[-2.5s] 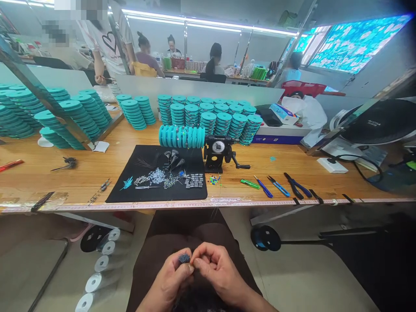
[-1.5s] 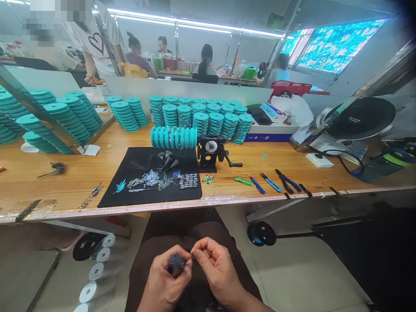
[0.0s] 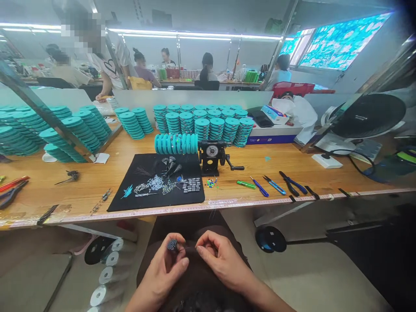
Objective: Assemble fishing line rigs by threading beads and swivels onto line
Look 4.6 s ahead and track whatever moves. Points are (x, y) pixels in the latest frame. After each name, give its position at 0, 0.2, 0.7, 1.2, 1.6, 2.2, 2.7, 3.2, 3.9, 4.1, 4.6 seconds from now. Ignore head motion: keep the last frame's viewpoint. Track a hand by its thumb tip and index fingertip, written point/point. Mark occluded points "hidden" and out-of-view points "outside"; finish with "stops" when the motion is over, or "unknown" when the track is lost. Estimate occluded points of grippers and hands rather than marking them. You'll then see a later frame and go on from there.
bundle of dark stopper beads on wires: (173, 247) (177, 246) (180, 251) (176, 251) (176, 256) (180, 263) (179, 263) (180, 263) (181, 262) (181, 259) (181, 257)
left hand: (188, 253)/(185, 245) (186, 246)/(186, 254) (191, 247)/(188, 259) (189, 247)/(187, 258) (189, 251)/(185, 262) (190, 257)/(188, 266) (191, 258)/(188, 268) (191, 257)/(188, 267) (192, 258)/(189, 267) (195, 257)/(188, 267) (203, 261)/(197, 250)
right hand: (198, 249)/(198, 254) (203, 242)/(203, 247) (197, 248)/(196, 253) (194, 251)/(194, 257) (200, 244)/(195, 248) (197, 246)/(193, 252) (197, 246)/(194, 252) (196, 248)/(193, 254) (197, 247)/(193, 253) (195, 253)/(192, 256) (198, 242)/(200, 249)

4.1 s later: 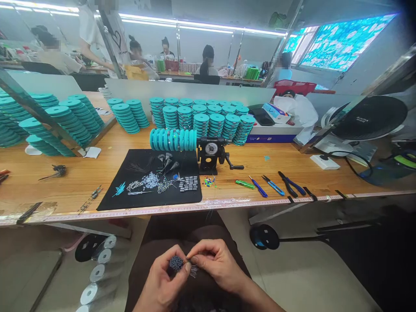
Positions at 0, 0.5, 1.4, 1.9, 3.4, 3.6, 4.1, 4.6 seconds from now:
bundle of dark stopper beads on wires: (176, 263) (176, 261) (175, 261) (175, 260) (159, 171) (157, 165) (159, 165) (157, 217)
left hand: (191, 261)/(183, 272) (199, 266)/(193, 253) unknown
right hand: (191, 258)/(187, 261) (195, 246)/(196, 253) (204, 262)/(200, 257) (205, 267)/(195, 248) unknown

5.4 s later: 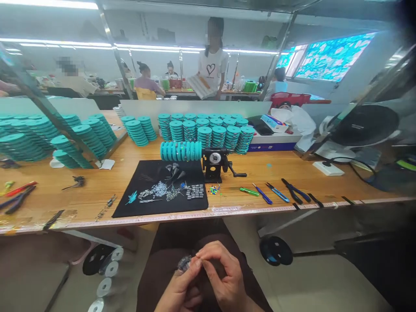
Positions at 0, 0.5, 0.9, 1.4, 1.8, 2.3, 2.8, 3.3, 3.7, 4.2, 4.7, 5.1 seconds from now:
bundle of dark stopper beads on wires: (185, 263) (181, 264) (174, 266) (173, 269) (175, 271) (173, 279) (166, 276) (179, 252) (182, 257) (182, 261) stops
left hand: (199, 260)/(201, 269) (200, 263)/(201, 268) (195, 261)/(194, 271) (196, 261)/(194, 270) (200, 262)/(196, 272) (195, 265)/(197, 257) (187, 262)/(190, 260) (192, 262)/(190, 242) (190, 260)/(188, 272) (194, 263)/(191, 274) stops
right hand: (205, 261)/(201, 264) (204, 257)/(200, 260) (206, 261)/(207, 269) (205, 268)/(206, 276) (205, 268)/(206, 274) (201, 258)/(202, 266) (219, 255)/(212, 246) (212, 252)/(210, 257) (200, 257)/(200, 264) (203, 258)/(195, 260) (200, 258)/(196, 261) (199, 260)/(195, 264)

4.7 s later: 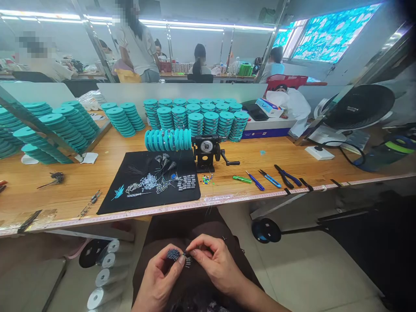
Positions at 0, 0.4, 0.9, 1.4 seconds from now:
bundle of dark stopper beads on wires: (174, 255) (174, 256) (180, 260) (171, 264)
left hand: (186, 256)/(184, 264) (187, 257)/(185, 266) (192, 265)/(191, 263) (188, 258)/(186, 266)

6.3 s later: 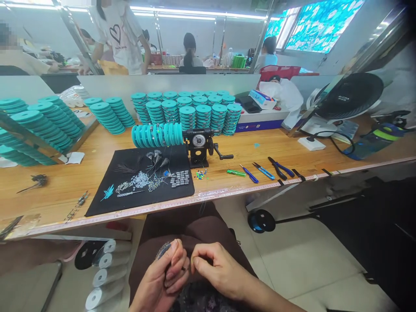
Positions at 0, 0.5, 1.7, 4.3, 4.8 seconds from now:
bundle of dark stopper beads on wires: (164, 251) (178, 268) (156, 271) hidden hidden
left hand: (179, 242)/(175, 265) (188, 261)/(189, 265) (177, 266)/(184, 277) unknown
right hand: (198, 263)/(196, 276) (201, 261)/(201, 272) (199, 252)/(206, 266) (169, 272)/(168, 275) (158, 279)/(156, 276)

